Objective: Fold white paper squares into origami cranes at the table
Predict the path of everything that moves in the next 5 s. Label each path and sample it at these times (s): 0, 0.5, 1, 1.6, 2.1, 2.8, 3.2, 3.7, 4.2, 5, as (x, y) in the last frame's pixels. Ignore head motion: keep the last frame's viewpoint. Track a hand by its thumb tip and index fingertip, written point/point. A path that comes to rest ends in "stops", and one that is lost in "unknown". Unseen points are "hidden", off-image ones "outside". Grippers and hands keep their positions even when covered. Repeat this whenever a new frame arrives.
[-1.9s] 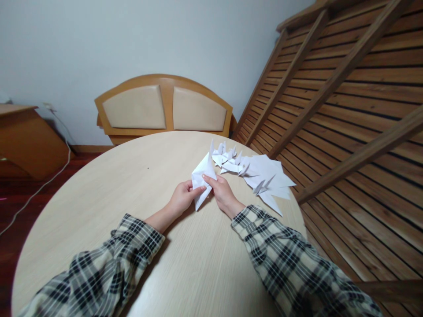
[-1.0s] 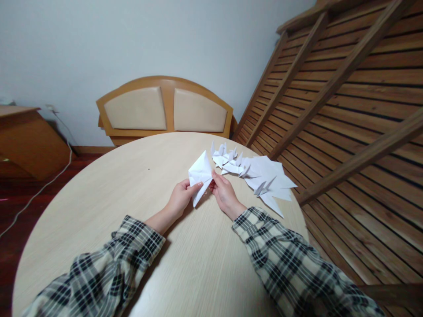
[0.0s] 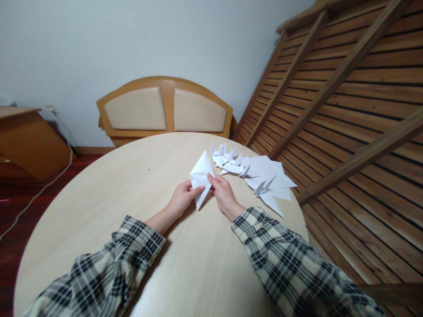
left hand: (207, 187)/(207, 185) (196, 176)/(195, 186) (193, 174)/(192, 186) (200, 181)/(200, 182) (197, 177)/(195, 187) (192, 174)/(195, 183) (194, 177)/(196, 184) (198, 177)/(198, 183) (198, 179)/(198, 180) (196, 176)/(199, 183)
right hand: (207, 174)/(207, 181) (204, 177)/(204, 182) (205, 176)/(204, 182) (202, 180)/(201, 183) (202, 179)/(202, 183) (207, 174)/(208, 184) (210, 173)/(210, 183) (208, 174)/(209, 184) (207, 183)/(204, 173) (208, 180)/(205, 179)

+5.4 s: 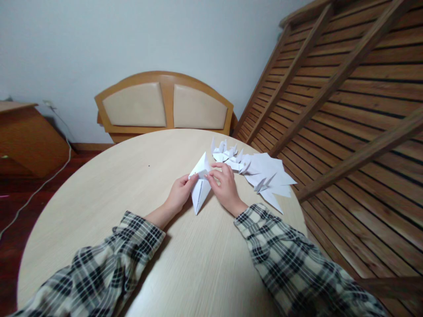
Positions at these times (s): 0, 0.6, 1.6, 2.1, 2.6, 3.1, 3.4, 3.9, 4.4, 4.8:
partly folded white origami paper: (200, 181) (195, 177) (194, 178) (196, 173) (194, 170) (195, 171) (192, 171) (194, 171) stops
left hand: (199, 175)/(201, 183) (191, 169)/(193, 178) (193, 170)/(194, 176) (194, 171)/(194, 172) (193, 173)/(193, 172) (190, 172)/(191, 174) (186, 170)/(187, 169) (191, 171)/(187, 164) (185, 171)/(185, 165) (185, 169)/(188, 172)
right hand: (207, 176)/(207, 178) (198, 165)/(204, 174) (198, 171)/(203, 180) (202, 168)/(204, 177) (205, 170)/(203, 164) (206, 175)/(205, 172) (204, 175)/(203, 172) (206, 174)/(206, 173) (207, 174)/(207, 172) (210, 172)/(211, 172)

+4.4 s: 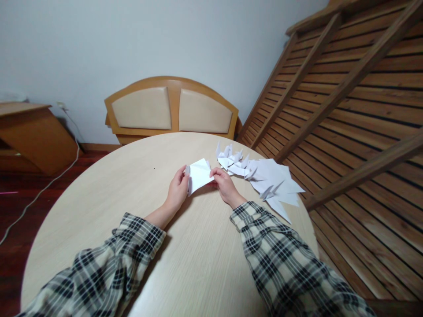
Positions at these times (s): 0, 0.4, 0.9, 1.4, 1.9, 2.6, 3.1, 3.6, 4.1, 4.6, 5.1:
partly folded white origami paper: (200, 175) (200, 177) (202, 183) (200, 188) (192, 184) (192, 182) (189, 185) stops
left hand: (189, 175)/(190, 169) (190, 172)/(192, 175) (198, 180)/(198, 177) (192, 185)/(196, 181) (190, 177)/(191, 175) (189, 175)/(189, 173) (187, 177)/(188, 175) (186, 177)/(186, 172) (188, 179)/(188, 172) (189, 180)/(190, 173) (189, 181)/(191, 176)
right hand: (212, 178)/(212, 177) (215, 177)/(215, 176) (216, 179)/(216, 178) (213, 184)/(213, 184) (206, 182)/(204, 184) (203, 194)/(198, 190) (201, 195)/(197, 194) (200, 196)/(195, 198) (198, 197)/(199, 197) (196, 197)/(197, 195) (195, 196)/(198, 194)

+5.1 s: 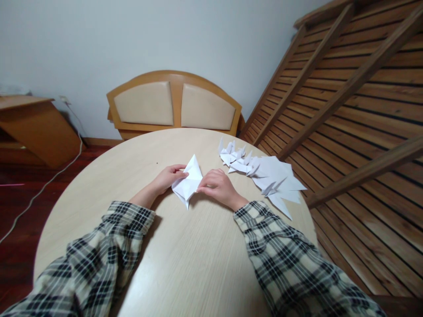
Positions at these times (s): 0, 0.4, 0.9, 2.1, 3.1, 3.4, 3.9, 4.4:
partly folded white origami paper: (188, 182) (189, 183) (189, 183) (191, 181) (195, 179) (196, 184) (199, 185) (203, 188)
left hand: (190, 176)/(192, 170) (190, 176)/(192, 170) (189, 176)/(191, 171) (190, 176)/(192, 171) (185, 161)/(199, 166) (187, 164)/(196, 178) (189, 167)/(200, 179) (193, 170)/(196, 185)
right hand: (195, 190)/(199, 189) (196, 186)/(199, 189) (196, 196)/(194, 196) (202, 180)/(199, 180) (208, 170)/(211, 173) (200, 175)/(205, 169) (200, 173)/(201, 172) (199, 171)/(201, 170)

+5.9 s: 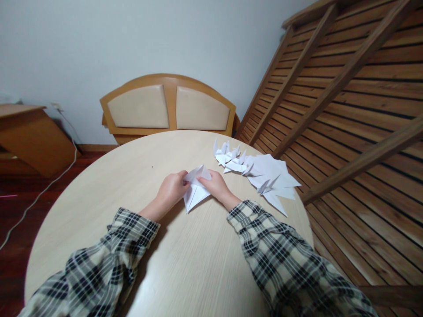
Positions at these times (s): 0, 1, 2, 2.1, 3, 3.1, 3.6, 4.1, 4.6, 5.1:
left hand: (188, 184)/(189, 184) (184, 181)/(188, 175) (187, 174)/(187, 186) (185, 176)/(185, 186) (187, 172)/(195, 176) (188, 173)/(195, 177) (191, 176)/(194, 179) (192, 177)/(196, 178) (193, 178)/(196, 176) (194, 180)/(196, 184)
right hand: (197, 178)/(197, 178) (197, 179)/(196, 179) (197, 174)/(197, 175) (197, 174)/(198, 175) (200, 170)/(200, 171) stops

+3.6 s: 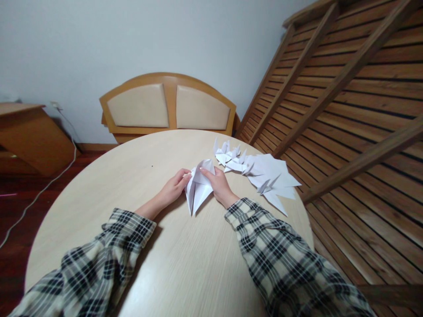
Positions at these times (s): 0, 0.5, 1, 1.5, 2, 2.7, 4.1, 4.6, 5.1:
left hand: (191, 175)/(194, 177) (191, 176)/(195, 176) (192, 176)/(195, 175) (194, 178)/(196, 182) (195, 182)/(196, 188) (195, 183)/(196, 192) (195, 187)/(196, 192) stops
right hand: (200, 169)/(200, 169) (201, 168)/(200, 167) (201, 167)/(201, 167) (198, 168)/(198, 169) (202, 165)/(202, 166) (204, 161)/(202, 166) (204, 161)/(200, 165) (201, 161)/(200, 169) (198, 169)/(197, 171)

